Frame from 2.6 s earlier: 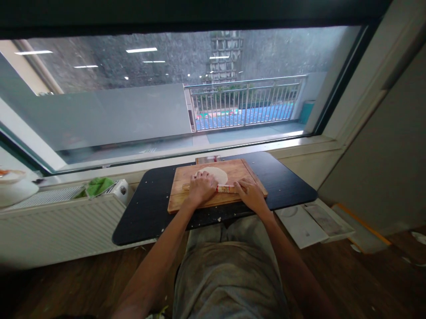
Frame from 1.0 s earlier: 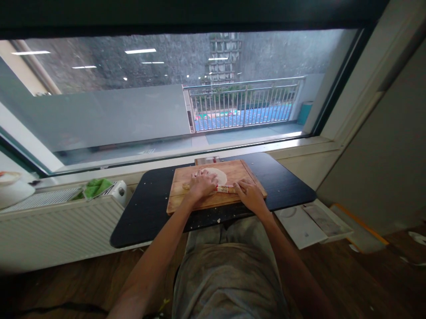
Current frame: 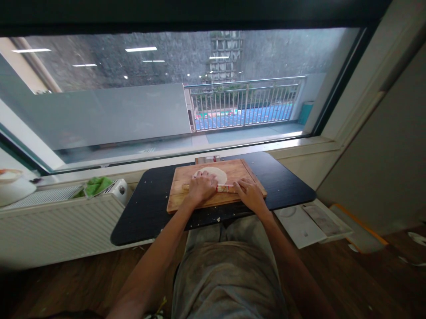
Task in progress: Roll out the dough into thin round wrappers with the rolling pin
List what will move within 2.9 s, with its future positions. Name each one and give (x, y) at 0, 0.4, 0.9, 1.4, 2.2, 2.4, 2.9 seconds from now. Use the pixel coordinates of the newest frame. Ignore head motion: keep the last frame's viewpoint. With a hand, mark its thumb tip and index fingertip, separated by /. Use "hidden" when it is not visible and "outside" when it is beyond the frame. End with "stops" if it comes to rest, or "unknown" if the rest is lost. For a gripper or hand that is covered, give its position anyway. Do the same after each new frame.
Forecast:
wooden rolling pin with red label: (215, 188) (215, 189) (216, 189) (216, 188) (211, 170) (210, 170) (212, 176)
left hand: (215, 179)/(214, 178) (215, 179)/(213, 180) (215, 180)/(213, 181) (215, 177)/(214, 175) (195, 158)/(195, 156) (195, 155)/(195, 152) (198, 170)/(197, 164)
right hand: (234, 183)/(234, 190) (234, 183)/(234, 190) (235, 182)/(235, 190) (232, 182)/(232, 186) (224, 153)/(225, 153) (223, 153)/(223, 151) (223, 169)/(225, 155)

